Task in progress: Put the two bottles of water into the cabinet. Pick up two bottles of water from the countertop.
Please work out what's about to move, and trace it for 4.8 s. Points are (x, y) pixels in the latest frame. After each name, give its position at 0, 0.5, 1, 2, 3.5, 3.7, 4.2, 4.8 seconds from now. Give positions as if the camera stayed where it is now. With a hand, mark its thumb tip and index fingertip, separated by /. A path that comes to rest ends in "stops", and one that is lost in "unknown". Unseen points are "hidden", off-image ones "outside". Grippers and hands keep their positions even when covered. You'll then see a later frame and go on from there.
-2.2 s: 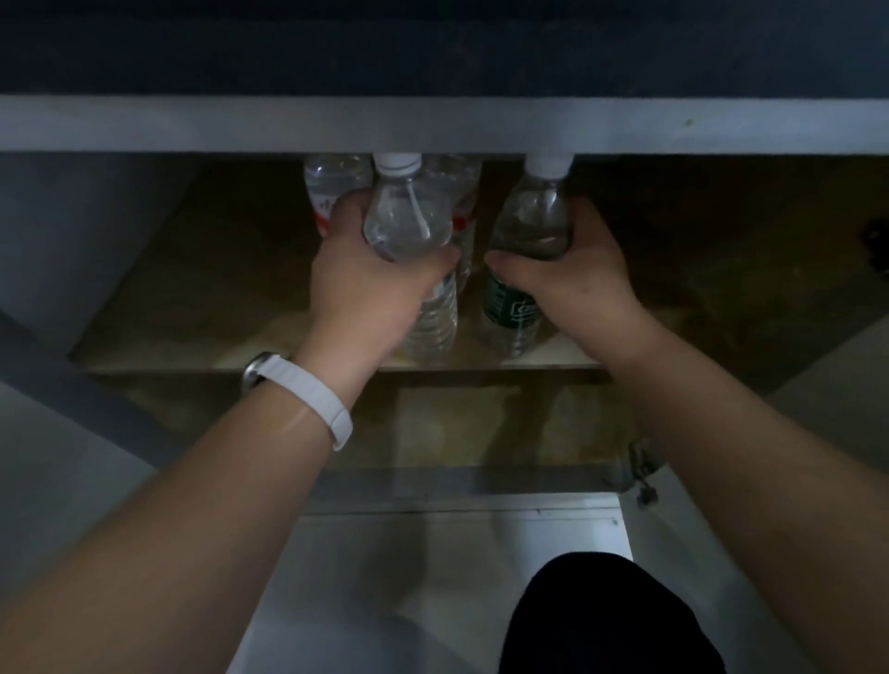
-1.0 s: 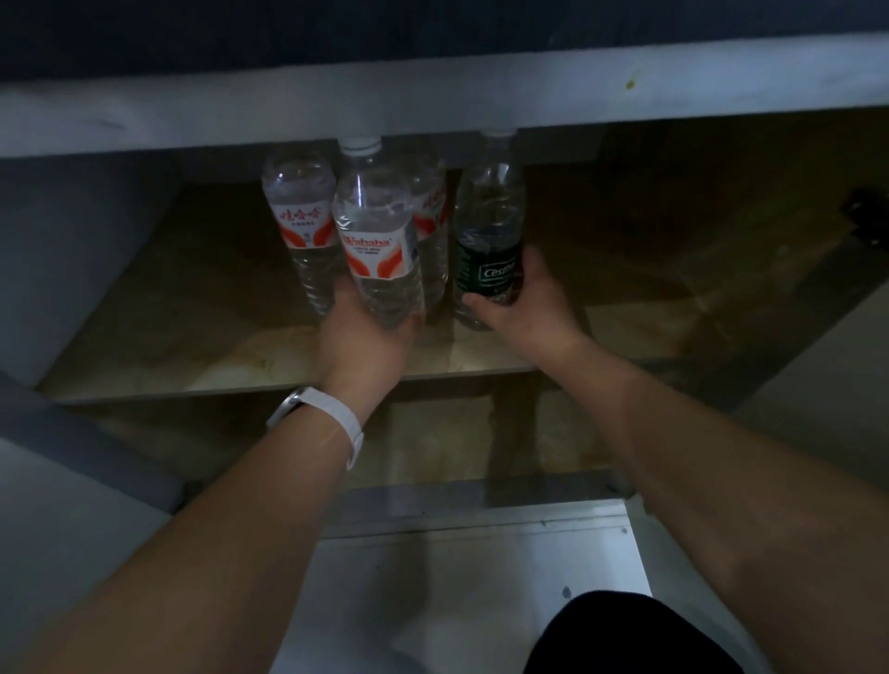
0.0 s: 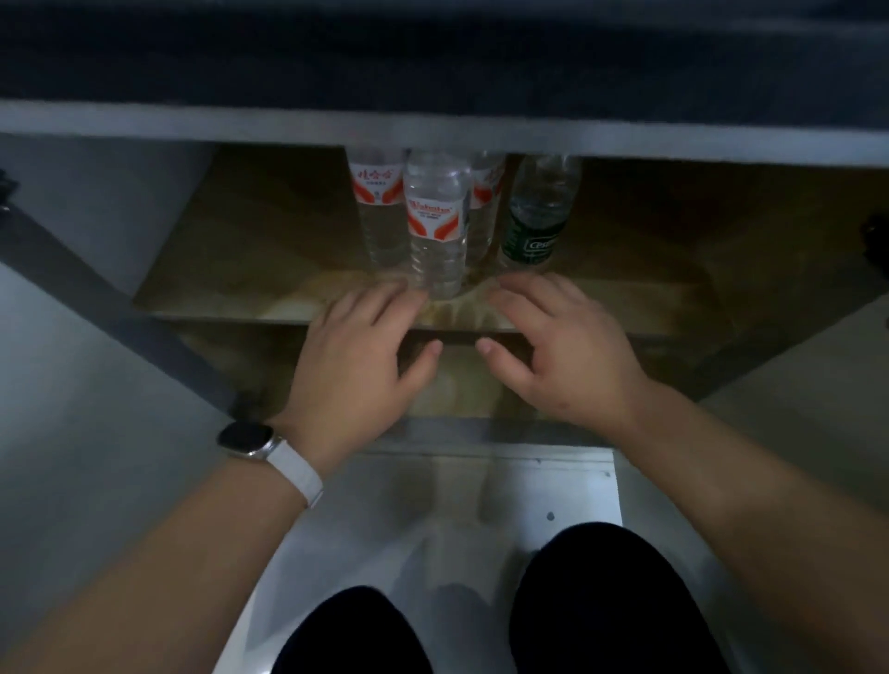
left hand: (432, 343)/(418, 300) (294, 238)/(293, 159) unknown

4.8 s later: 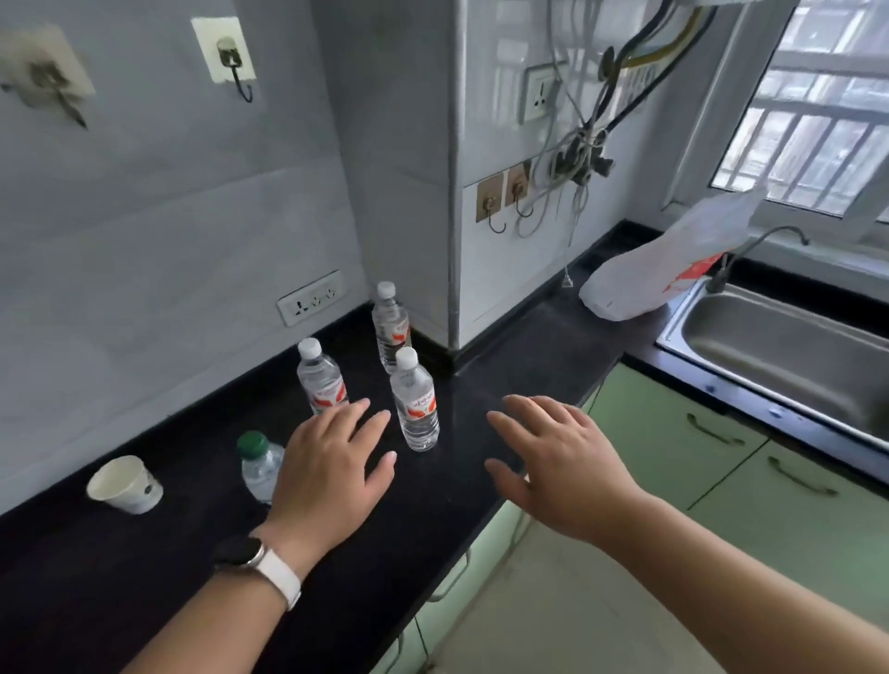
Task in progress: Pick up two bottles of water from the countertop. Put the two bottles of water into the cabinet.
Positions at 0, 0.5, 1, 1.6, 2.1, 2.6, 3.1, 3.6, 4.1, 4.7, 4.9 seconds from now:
water bottle with green cap and green-and-white label: (263, 470) (263, 470) (277, 481) (297, 485) (273, 574) outside hidden hidden hidden hidden hidden
clear water bottle with red-and-white label and white cap: (414, 402) (414, 402) (415, 397) (410, 404) (367, 451) outside hidden hidden hidden hidden hidden
left hand: (386, 454)/(376, 422) (281, 449)/(244, 416) (301, 468)/(264, 455) (325, 459)/(288, 458) (309, 540)/(260, 544) outside unknown
right hand: (494, 464)/(499, 424) (423, 409)/(432, 374) (404, 395)/(408, 360) (415, 411)/(404, 378) (379, 462)/(353, 425) outside unknown

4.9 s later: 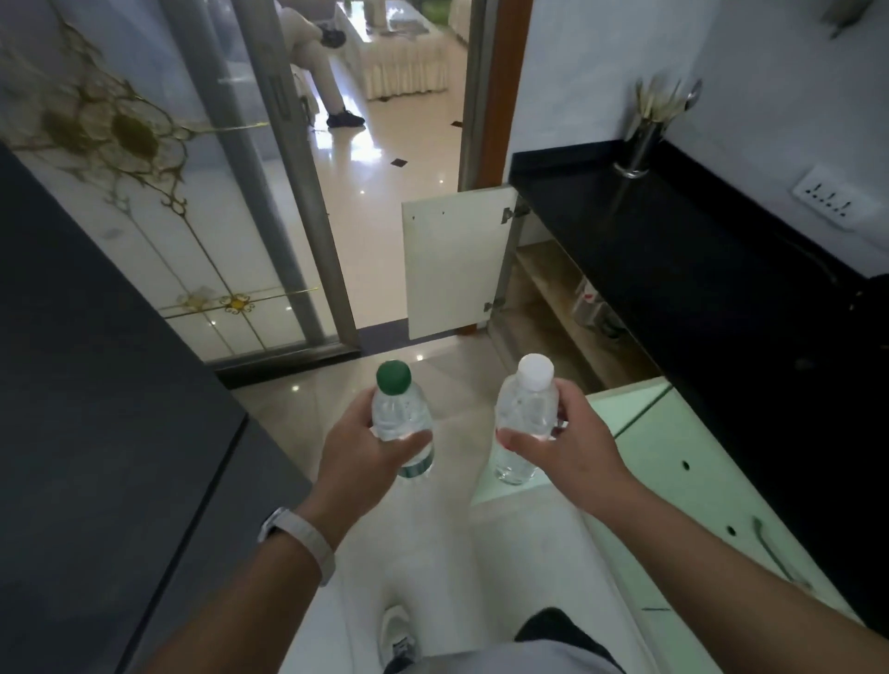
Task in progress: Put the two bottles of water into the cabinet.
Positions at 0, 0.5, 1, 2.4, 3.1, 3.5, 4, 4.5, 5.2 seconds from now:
water bottle with green cap and green-and-white label: (403, 420) (383, 313) (413, 221) (474, 191) (504, 270) (522, 271) (539, 244) (547, 246) (558, 241)
clear water bottle with red-and-white label and white cap: (525, 420) (472, 324) (484, 235) (513, 207) (536, 280) (547, 287) (559, 265) (562, 265) (572, 258)
left hand: (429, 433)/(407, 395) (401, 327)/(391, 296) (425, 233)/(419, 211) (478, 198)/(486, 187) (508, 277)/(511, 267) (525, 277)/(527, 267) (547, 247)/(546, 236) (550, 253)/(551, 241) (549, 262)/(551, 245)
right hand: (498, 432)/(528, 393) (452, 329)/(479, 303) (470, 240)/(489, 227) (501, 201)/(528, 205) (525, 279)/(546, 277) (536, 284)/(557, 283) (554, 259)/(573, 257) (549, 268)/(572, 264) (556, 268)/(575, 265)

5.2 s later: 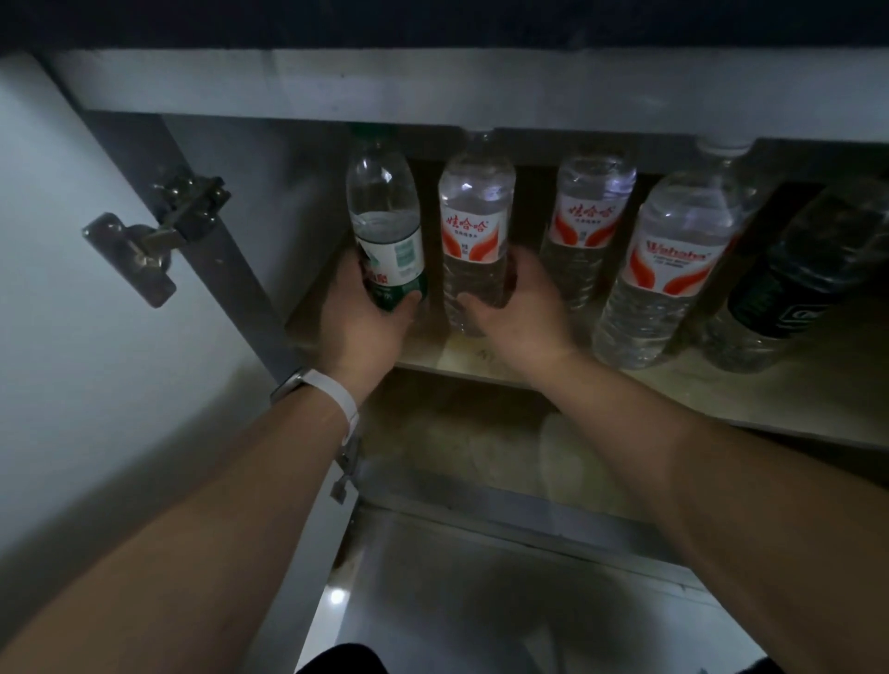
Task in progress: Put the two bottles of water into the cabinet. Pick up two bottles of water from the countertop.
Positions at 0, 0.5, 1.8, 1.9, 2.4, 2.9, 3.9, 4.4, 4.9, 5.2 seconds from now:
clear water bottle with red-and-white label and white cap: (475, 233) (456, 212) hidden hidden hidden hidden hidden hidden hidden hidden
right hand: (460, 291)/(491, 245) (439, 270)/(474, 227) unknown

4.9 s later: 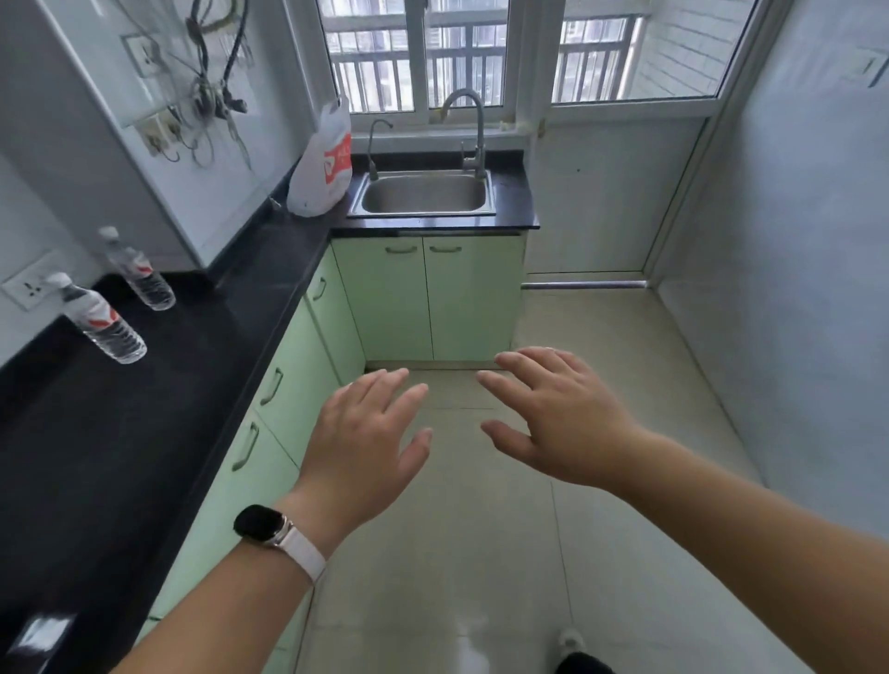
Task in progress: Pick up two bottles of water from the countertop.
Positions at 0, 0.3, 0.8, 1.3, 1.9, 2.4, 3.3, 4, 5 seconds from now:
clear water bottle with red-and-white label and white cap: (99, 320) (99, 320) (99, 320) (99, 320) (99, 320) (99, 320) (95, 319) (107, 317) (163, 293)
clear water bottle with red-and-white label and white cap: (138, 270) (138, 270) (138, 270) (138, 270) (138, 270) (138, 270) (135, 267) (151, 265) (158, 255)
left hand: (420, 431)/(411, 395) (415, 358)/(402, 336) (392, 277)/(374, 267) (277, 264)/(261, 257) (172, 272)/(156, 270) (141, 281)/(121, 287) (106, 286)/(74, 299) (115, 287)/(83, 295) (172, 260)/(143, 259)
right hand: (490, 423)/(492, 381) (474, 343)/(471, 318) (441, 248)/(426, 236) (334, 227)/(324, 217) (207, 231)/(199, 225) (161, 231)/(149, 231) (130, 258)/(121, 249) (138, 255)/(131, 248) (160, 238)/(131, 233)

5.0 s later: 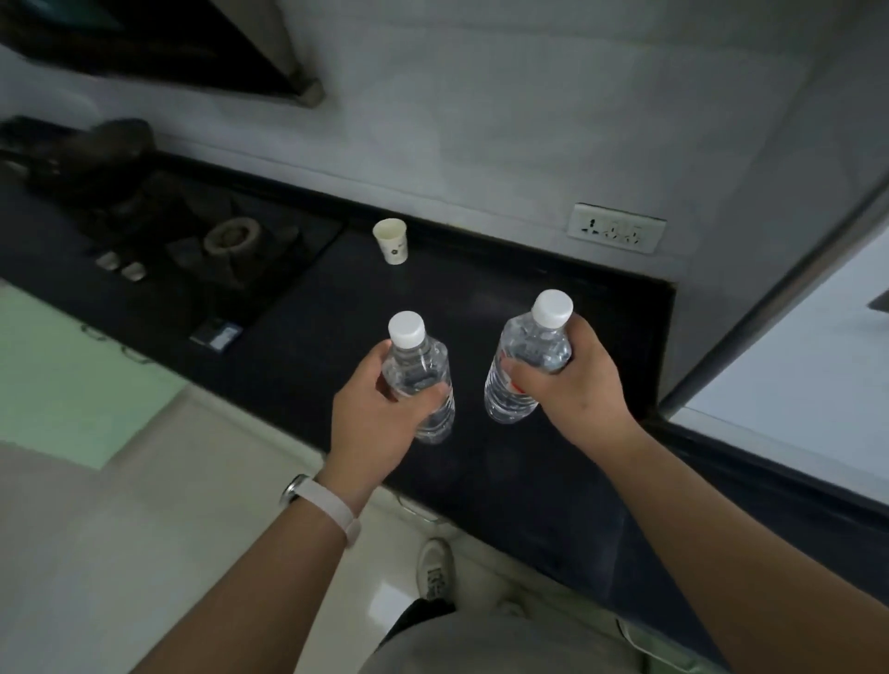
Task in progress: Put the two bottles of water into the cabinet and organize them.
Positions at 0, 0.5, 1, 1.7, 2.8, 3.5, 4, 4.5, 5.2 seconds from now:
clear water bottle with red-and-white label and white cap: (420, 378) (233, 538) outside outside outside outside outside outside outside
clear water bottle with red-and-white label and white cap: (526, 359) (364, 460) (36, 647) outside outside outside outside outside outside
left hand: (444, 389)/(420, 350) (249, 553)/(196, 512) outside outside outside outside outside outside outside
right hand: (505, 363)/(539, 317) (332, 495)/(340, 435) outside outside outside outside outside outside outside

